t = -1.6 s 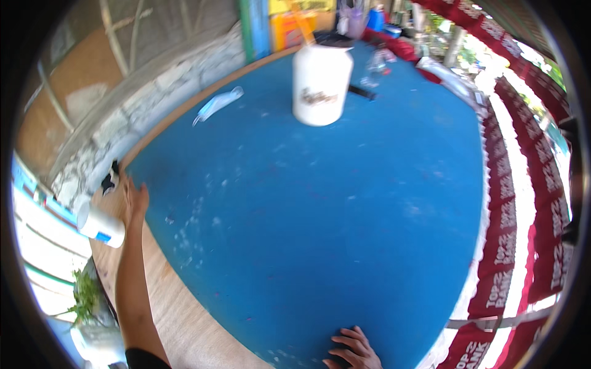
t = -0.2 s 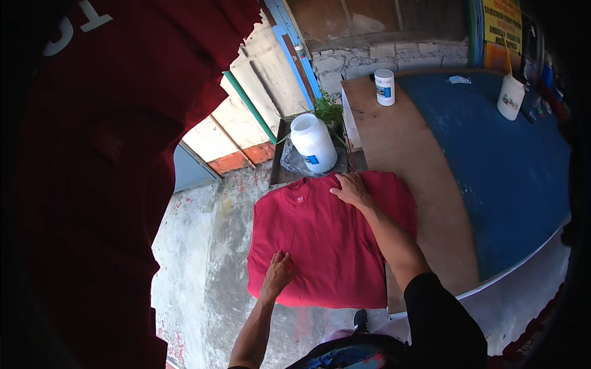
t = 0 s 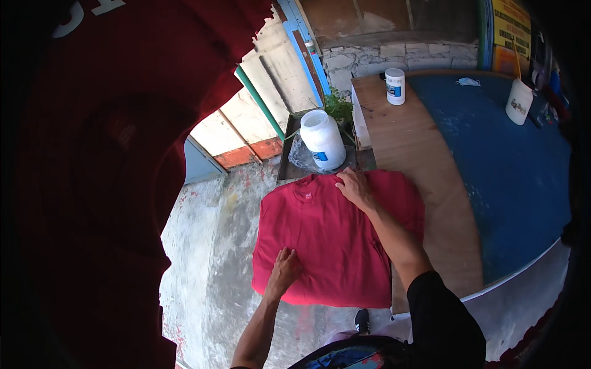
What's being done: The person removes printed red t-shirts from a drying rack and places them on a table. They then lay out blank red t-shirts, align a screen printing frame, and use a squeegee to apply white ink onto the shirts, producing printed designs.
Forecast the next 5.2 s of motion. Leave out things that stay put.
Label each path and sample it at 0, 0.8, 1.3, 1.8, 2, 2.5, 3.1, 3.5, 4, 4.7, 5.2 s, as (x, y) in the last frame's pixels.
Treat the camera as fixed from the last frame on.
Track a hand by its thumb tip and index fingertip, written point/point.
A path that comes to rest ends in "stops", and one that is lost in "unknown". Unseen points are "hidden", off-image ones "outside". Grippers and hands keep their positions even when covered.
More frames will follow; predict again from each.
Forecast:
red t-shirt: (328, 240) (328, 240) (327, 239) (328, 238) (328, 237) (351, 263) (486, 336) hidden hidden hidden hidden
left hand: (299, 267)/(293, 250) (300, 265)/(295, 249) (299, 264)/(294, 248) (299, 263)/(293, 247) (300, 263)/(293, 246) (295, 288)/(309, 248) (455, 338)/(466, 319) (523, 331)/(540, 310) unknown
right hand: (336, 186)/(339, 176) (337, 198)/(338, 183) (334, 195)/(334, 174) (336, 188)/(337, 182) (336, 187)/(336, 180) (349, 323)/(359, 311) unknown

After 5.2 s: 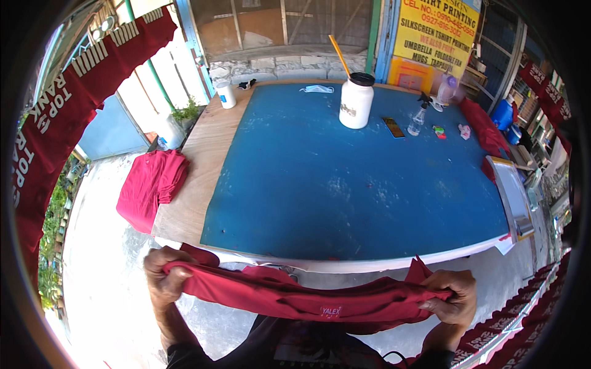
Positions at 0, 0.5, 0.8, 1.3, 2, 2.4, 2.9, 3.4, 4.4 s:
red t-shirt: (305, 300) (276, 194) (281, 209) (292, 206) (471, 252) (505, 231) (492, 174) (448, 200) (463, 196)
left hand: (191, 267)/(188, 260) (221, 125)/(220, 127) (245, 154)/(245, 150) (188, 173)/(186, 172) (449, 218)/(437, 200) (483, 203)/(484, 196) (473, 123)/(472, 127) (426, 144)/(422, 145) (448, 235)/(442, 239)
right hand: (413, 308)/(426, 293) (328, 129)/(335, 129) (312, 157)/(317, 157) (337, 237)/(338, 236) (527, 265)/(527, 269) (553, 238)/(553, 236) (545, 154)/(543, 151) (474, 150)/(475, 152) (491, 229)/(493, 230)

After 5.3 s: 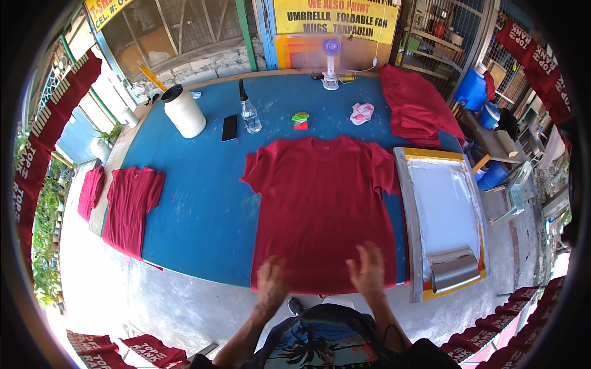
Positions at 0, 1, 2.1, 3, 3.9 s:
red t-shirt: (129, 208) (129, 208) (129, 208) (133, 211) (102, 276)
left hand: (289, 275)/(283, 259) (325, 203)/(310, 183) (227, 319)/(212, 312) (173, 314)/(172, 313) (96, 273)/(100, 267)
right hand: (350, 262)/(360, 247) (330, 191)/(348, 174) (201, 263)/(209, 240) (166, 172)/(167, 170) (98, 290)/(105, 292)

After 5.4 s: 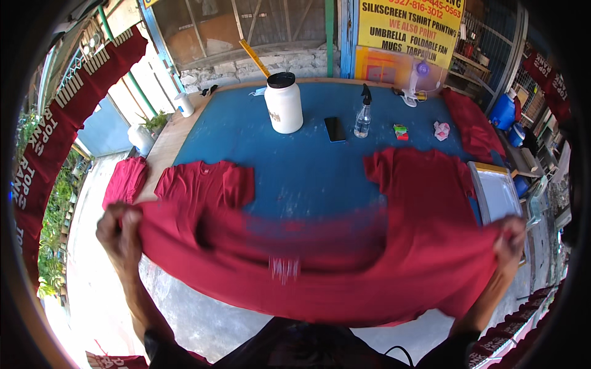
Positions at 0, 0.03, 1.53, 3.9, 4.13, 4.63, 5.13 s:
red t-shirt: (305, 281) (307, 263) (314, 209) stops
red t-shirt: (203, 184) (203, 184) (203, 184) (204, 214) (204, 218) (145, 230) (106, 239)
left hand: (141, 216)/(136, 219) (137, 191)/(134, 195) (258, 250)/(245, 240) (193, 171)/(192, 162) (183, 176)/(182, 176) (101, 221)/(102, 225) (64, 220)/(67, 223)
right hand: (488, 257)/(491, 242) (491, 220)/(496, 212) (374, 262)/(387, 254) (227, 184)/(232, 168) (234, 178)/(238, 165) (195, 216)/(198, 216) (149, 240)/(171, 241)

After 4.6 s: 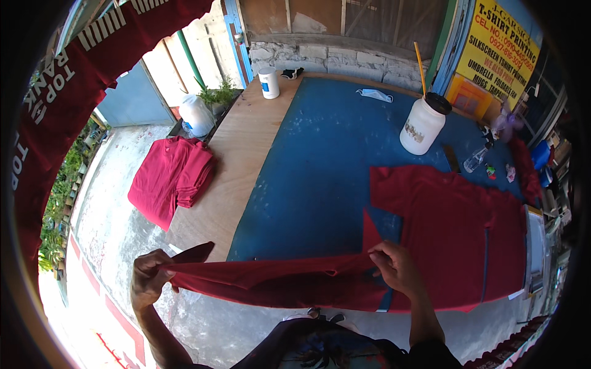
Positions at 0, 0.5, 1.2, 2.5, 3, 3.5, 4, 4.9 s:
red t-shirt: (277, 281) outside (312, 189) (377, 222) stops
left hand: (173, 267)/(173, 272) (97, 294)/(103, 292) (259, 126)/(253, 127) (313, 231)/(301, 208) (259, 275)/(241, 246) (322, 227)/(311, 202) (393, 249)/(381, 227) (506, 246)/(506, 231)
right hand: (370, 259)/(372, 257) (472, 327)/(479, 315) (383, 137)/(396, 144) (314, 250)/(346, 229) (332, 303)/(374, 284) (348, 318)/(360, 306) (428, 351)/(430, 348) (481, 355)/(479, 355)

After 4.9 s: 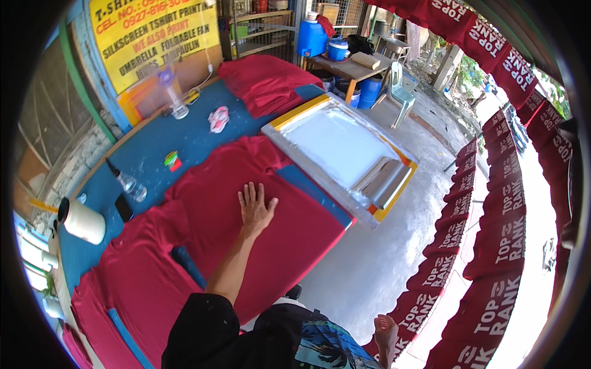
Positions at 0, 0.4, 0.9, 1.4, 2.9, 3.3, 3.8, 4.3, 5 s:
squeegee: (381, 182) (381, 182) (381, 182) (379, 179) (337, 143) (318, 124) (297, 124) (344, 161) (368, 155)
left hand: (274, 199)/(258, 184) (260, 171)/(247, 156) (302, 186)/(285, 178) (389, 205)/(382, 182) (336, 155)/(336, 138) (315, 129)/(316, 119) (297, 130)/(298, 120) (344, 172)/(336, 157) (367, 165)/(358, 151)
right hand: (377, 319)/(379, 317) (402, 283)/(403, 282) (424, 191)/(423, 184) (406, 176)/(399, 151) (409, 177)/(399, 157) (410, 177)/(401, 158) (409, 178)/(400, 156) stops

